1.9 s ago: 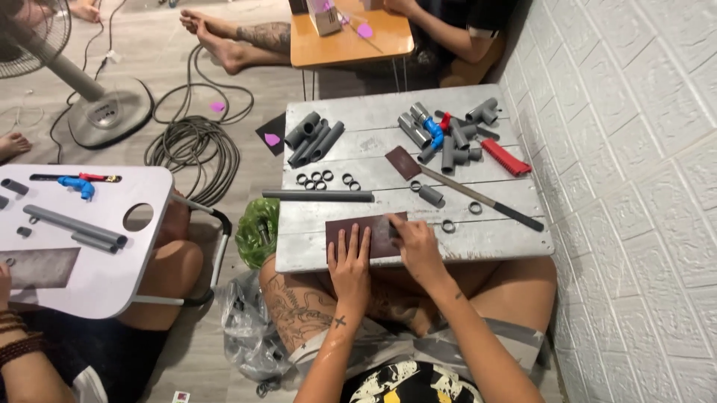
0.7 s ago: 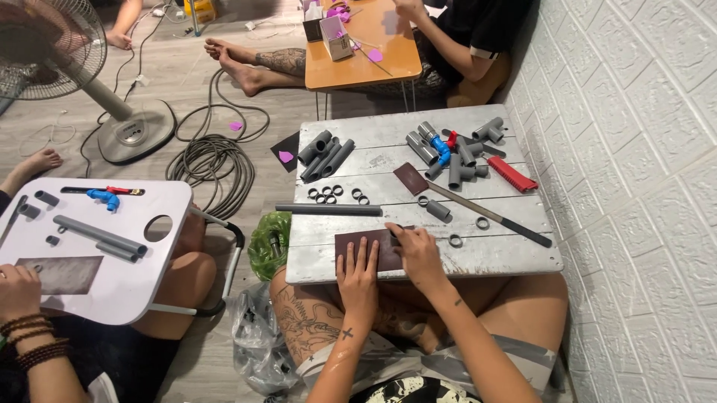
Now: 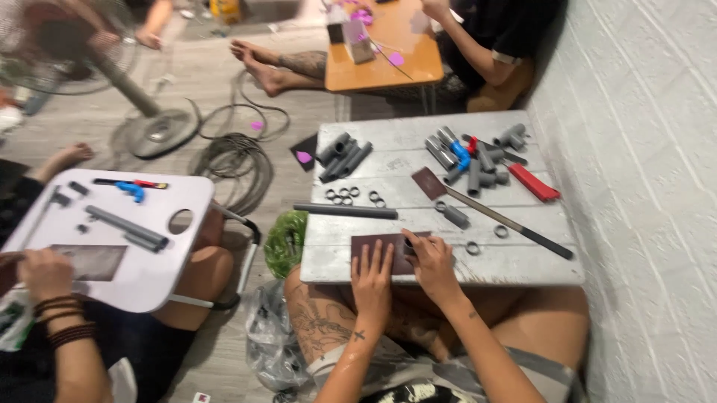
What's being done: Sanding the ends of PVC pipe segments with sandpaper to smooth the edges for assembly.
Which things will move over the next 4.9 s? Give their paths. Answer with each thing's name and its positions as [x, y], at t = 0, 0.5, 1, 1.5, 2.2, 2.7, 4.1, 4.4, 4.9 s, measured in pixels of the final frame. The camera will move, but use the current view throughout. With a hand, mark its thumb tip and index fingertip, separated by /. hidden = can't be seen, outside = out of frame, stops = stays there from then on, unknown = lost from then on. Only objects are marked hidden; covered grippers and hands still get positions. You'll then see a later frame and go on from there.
short gray PVC pipe ring: [409, 247] [409, 252] [413, 255] [413, 261] [417, 259] [417, 256] [411, 263] [419, 263] [413, 256]
left hand: [379, 270]/[394, 245] [389, 279]/[390, 254] [390, 281]/[393, 253] [393, 284]/[396, 255] [390, 285]/[395, 255] [391, 283]/[395, 254] [390, 284]/[396, 254] [388, 283]/[394, 255] [378, 275]/[403, 250]
right hand: [405, 256]/[403, 229] [410, 267]/[405, 239] [411, 268]/[409, 240] [417, 271]/[407, 243] [421, 269]/[412, 242] [421, 270]/[413, 243] [417, 273]/[408, 244] [422, 274]/[413, 245] [415, 264]/[406, 241]

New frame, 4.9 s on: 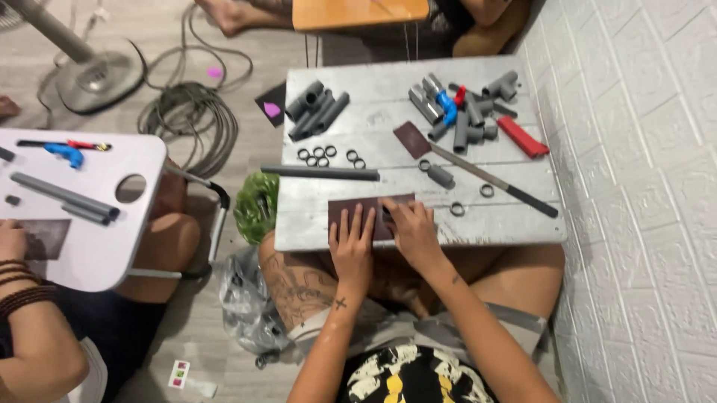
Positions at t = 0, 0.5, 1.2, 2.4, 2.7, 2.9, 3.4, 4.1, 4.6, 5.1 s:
short gray PVC pipe ring: [388, 214] [391, 203] [384, 211] [388, 213] [400, 214] [390, 207] [398, 199] [394, 216] stops
right hand: [390, 222]/[380, 198] [391, 206]/[387, 185] [381, 219]/[378, 197] [384, 223]/[381, 199] [397, 221]/[394, 196] [387, 214]/[383, 190] [393, 209]/[391, 184] [391, 226]/[387, 202] stops

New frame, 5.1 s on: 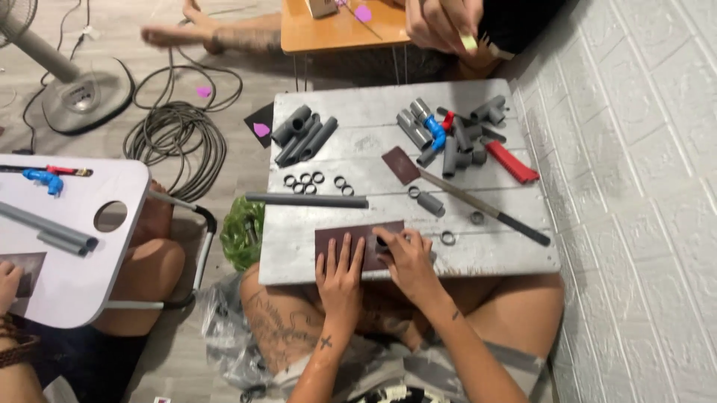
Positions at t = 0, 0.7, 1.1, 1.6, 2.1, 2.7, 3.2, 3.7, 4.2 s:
short gray PVC pipe ring: [382, 244] [389, 125] [386, 204] [384, 249] [389, 251] [381, 254] [392, 250] [385, 248] [392, 253]
left hand: [343, 263]/[367, 239] [356, 267]/[360, 248] [359, 264]/[358, 246] [357, 269]/[361, 238] stops
right hand: [378, 256]/[373, 228] [439, 104]/[423, 94] [377, 243]/[360, 232] [393, 258]/[377, 235] [393, 260]/[381, 234] [389, 264]/[376, 238] [394, 261]/[382, 234] [392, 262]/[380, 235] [394, 263]/[386, 237]

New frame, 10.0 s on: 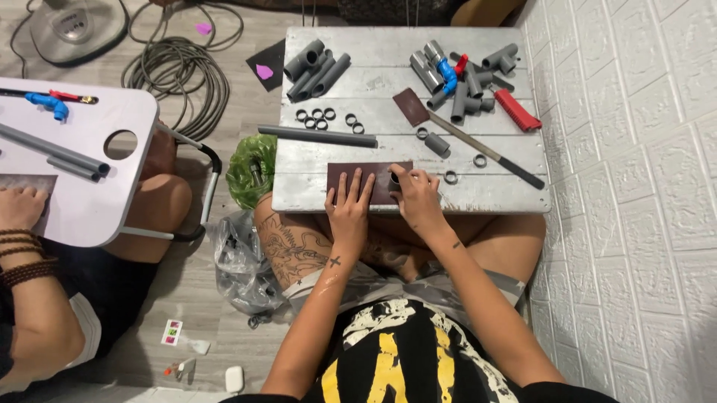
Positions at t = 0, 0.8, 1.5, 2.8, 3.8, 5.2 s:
short gray PVC pipe ring: [395, 181] [396, 167] [391, 178] [395, 171] [395, 176] [386, 176]
right hand: [391, 191]/[389, 168] [392, 178]/[389, 153] [388, 188]/[386, 164] [391, 183]/[390, 157] [392, 188]/[389, 161] [385, 187]/[380, 162]

